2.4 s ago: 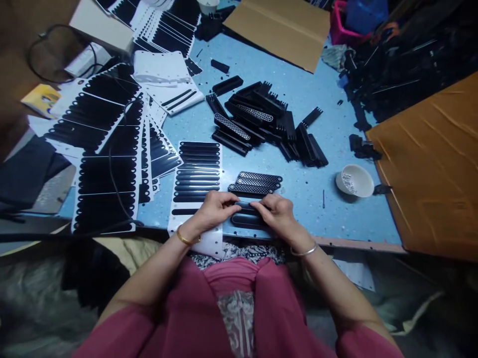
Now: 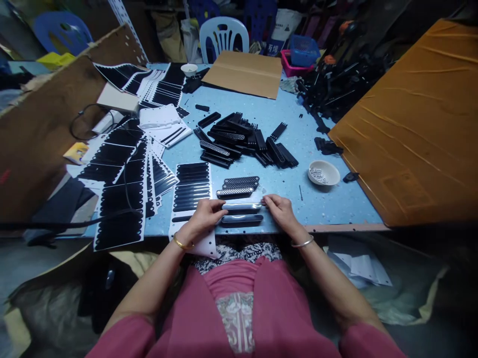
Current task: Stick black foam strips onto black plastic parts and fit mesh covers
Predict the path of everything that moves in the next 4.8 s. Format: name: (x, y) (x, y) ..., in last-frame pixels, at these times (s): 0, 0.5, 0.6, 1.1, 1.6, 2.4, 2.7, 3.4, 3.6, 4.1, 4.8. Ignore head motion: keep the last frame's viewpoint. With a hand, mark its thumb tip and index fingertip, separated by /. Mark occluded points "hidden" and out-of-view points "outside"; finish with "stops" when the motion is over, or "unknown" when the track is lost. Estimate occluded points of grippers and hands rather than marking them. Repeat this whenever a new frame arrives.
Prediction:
white backing sheet of black strips: (193, 202) (194, 211) (194, 213) (198, 219) (196, 220) (198, 231) (203, 240) (198, 236) (195, 232) (200, 229) (200, 229)
black foam strip: hidden hidden hidden hidden hidden hidden (183, 231) (228, 194) (253, 190) (233, 196) (233, 191)
left hand: (227, 211)/(228, 205) (168, 237)/(166, 244) (171, 238)/(171, 242) (178, 248)/(183, 243) (182, 239)/(183, 244) (176, 236)/(180, 241) (181, 237)/(185, 246) (176, 242)/(181, 246) (172, 244)/(167, 245) (229, 196)/(227, 206) (224, 193)/(223, 201)
right hand: (263, 199)/(261, 203) (243, 217)/(248, 203) (244, 220)/(247, 202) (190, 241)/(191, 233) (188, 233)/(187, 236) (183, 238)/(181, 237) (183, 238)/(187, 233) (229, 187)/(228, 182) (251, 195)/(250, 187) (237, 205)/(234, 193) (245, 199)/(241, 194)

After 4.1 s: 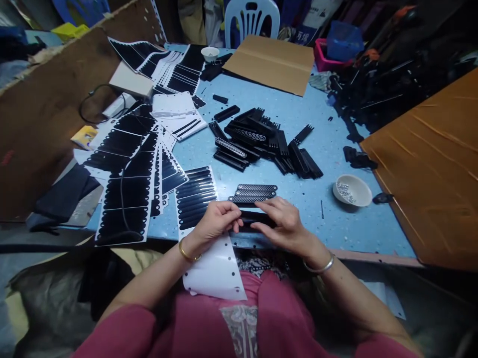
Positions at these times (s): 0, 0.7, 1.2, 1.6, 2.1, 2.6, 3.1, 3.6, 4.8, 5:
black plastic part with mesh: (247, 201) (247, 201) (247, 201) (253, 201) (257, 204) (255, 205) stops
black foam strip: (250, 210) (250, 204) (261, 209) (254, 211) (259, 204) (256, 204) (254, 204) stops
left hand: (246, 211)/(242, 220) (240, 204)/(237, 212) (228, 201)/(227, 196) (233, 204)/(237, 200) (237, 207)/(240, 200) stops
right hand: (254, 221)/(251, 206) (263, 213)/(259, 207) (272, 212)/(268, 209) (257, 218)/(253, 216) (280, 207)/(275, 203) (272, 208)/(267, 203) (266, 206)/(262, 203) stops

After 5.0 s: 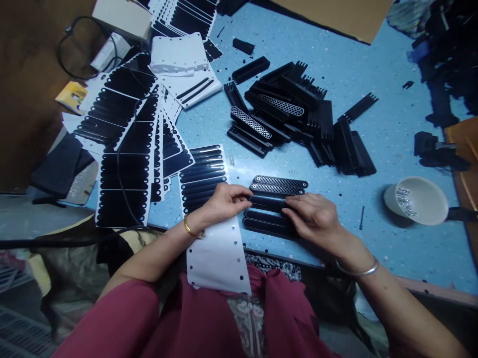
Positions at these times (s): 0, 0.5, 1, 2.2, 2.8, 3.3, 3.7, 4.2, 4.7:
white backing sheet of black strips: (212, 227) (212, 227) (212, 227) (212, 227) (206, 238) (208, 247) (211, 233) (212, 226) (212, 225)
black plastic part with mesh: (270, 203) (271, 204) (273, 202) (274, 213) stops
black foam strip: (270, 201) (271, 202) (273, 200) (274, 211) stops
black foam strip: hidden hidden hidden hidden (195, 227) (188, 239) (209, 226) (272, 249) (285, 210)
left hand: (252, 204)/(254, 197) (253, 197)/(254, 198) (254, 197)/(255, 197) (237, 198)/(243, 190) (181, 249)/(180, 244) (176, 253)/(179, 247) (180, 245)/(184, 239) (209, 244)/(206, 233) (268, 214)/(258, 217)
right hand: (287, 208)/(282, 205) (287, 208)/(283, 205) (291, 208)/(283, 203) (315, 209)/(307, 206) (197, 242)/(193, 235) (188, 247)/(185, 236) (206, 222)/(202, 216) (269, 251)/(267, 246) (306, 233)/(298, 224)

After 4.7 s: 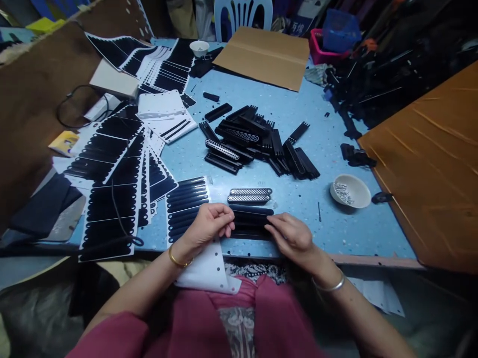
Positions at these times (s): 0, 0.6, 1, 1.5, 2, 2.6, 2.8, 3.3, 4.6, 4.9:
black foam strip: (252, 211) (252, 207) (262, 202) (253, 199) (248, 203) stops
left hand: (238, 215)/(233, 221) (229, 203)/(228, 211) (226, 203)/(226, 205) (231, 204)/(234, 200) (233, 207)/(235, 200) (232, 207)/(235, 202) (233, 207)/(235, 202) (233, 203)/(234, 201) stops
right hand: (270, 227)/(263, 220) (272, 211)/(271, 208) (272, 209)/(270, 207) (268, 204)/(267, 202) (263, 206)/(260, 203) (260, 206)/(257, 204) (260, 206)/(257, 204) (260, 204)/(257, 204) (262, 206)/(260, 201) (264, 206)/(260, 201)

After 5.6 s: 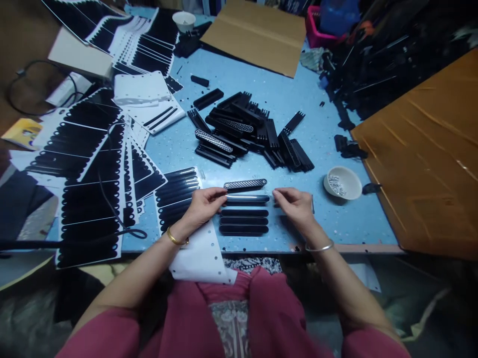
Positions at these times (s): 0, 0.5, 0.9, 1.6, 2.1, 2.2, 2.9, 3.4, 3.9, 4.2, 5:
white backing sheet of black strips: (190, 233) (190, 233) (190, 233) (188, 254) (189, 248) (189, 246) (200, 239) (195, 238) stops
black foam strip: hidden hidden hidden (175, 260) (173, 258) (173, 256) (193, 234) (228, 234) (245, 202) (253, 188) (243, 186)
left hand: (229, 198)/(229, 192) (230, 198)/(229, 198) (168, 207)/(173, 199) (160, 278)/(163, 274) (168, 270)/(172, 266) (169, 269)/(173, 266) (169, 262)/(171, 260) (168, 256)/(163, 250) (233, 202)/(228, 211) (229, 193)/(226, 191) (227, 192)/(229, 183)
right hand: (274, 193)/(274, 193) (260, 191)/(260, 199) (249, 223)/(241, 215) (181, 271)/(179, 258) (177, 263)/(171, 257) (178, 262)/(170, 257) (189, 226)/(187, 230) (229, 241)/(222, 237) (259, 212)/(251, 206) (269, 195)/(268, 192) (256, 186)/(252, 183)

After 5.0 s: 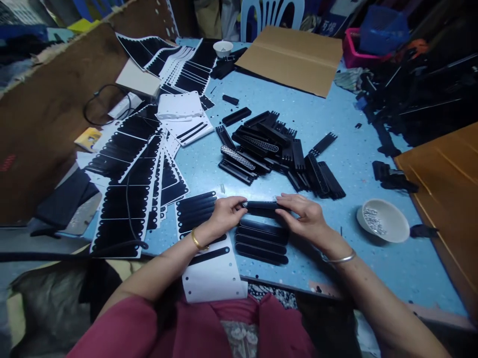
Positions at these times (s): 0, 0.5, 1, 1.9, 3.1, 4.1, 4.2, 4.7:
black plastic part with mesh: (263, 208) (260, 208) (260, 207) (260, 206) (262, 205) (271, 208) (273, 209) (276, 208)
black foam strip: (263, 206) (260, 205) (260, 205) (260, 204) (264, 204) (273, 207) (275, 207) (280, 207)
thin metal pin tool: (341, 231) (341, 231) (341, 231) (341, 231) (341, 231) (341, 231) (341, 231) (330, 228)
left hand: (246, 209)/(249, 201) (246, 209)/(248, 203) (246, 209)/(248, 203) (247, 202)/(248, 202) (248, 203)/(246, 202) (263, 210)/(264, 209) (262, 210)/(264, 209) (276, 212)/(279, 212)
right hand: (278, 208)/(274, 204) (274, 208)/(268, 205) (272, 207)/(267, 204) (271, 207)/(269, 203) (297, 193)/(292, 202) (279, 215)/(279, 203) (286, 215)/(286, 203) (340, 237)/(334, 241)

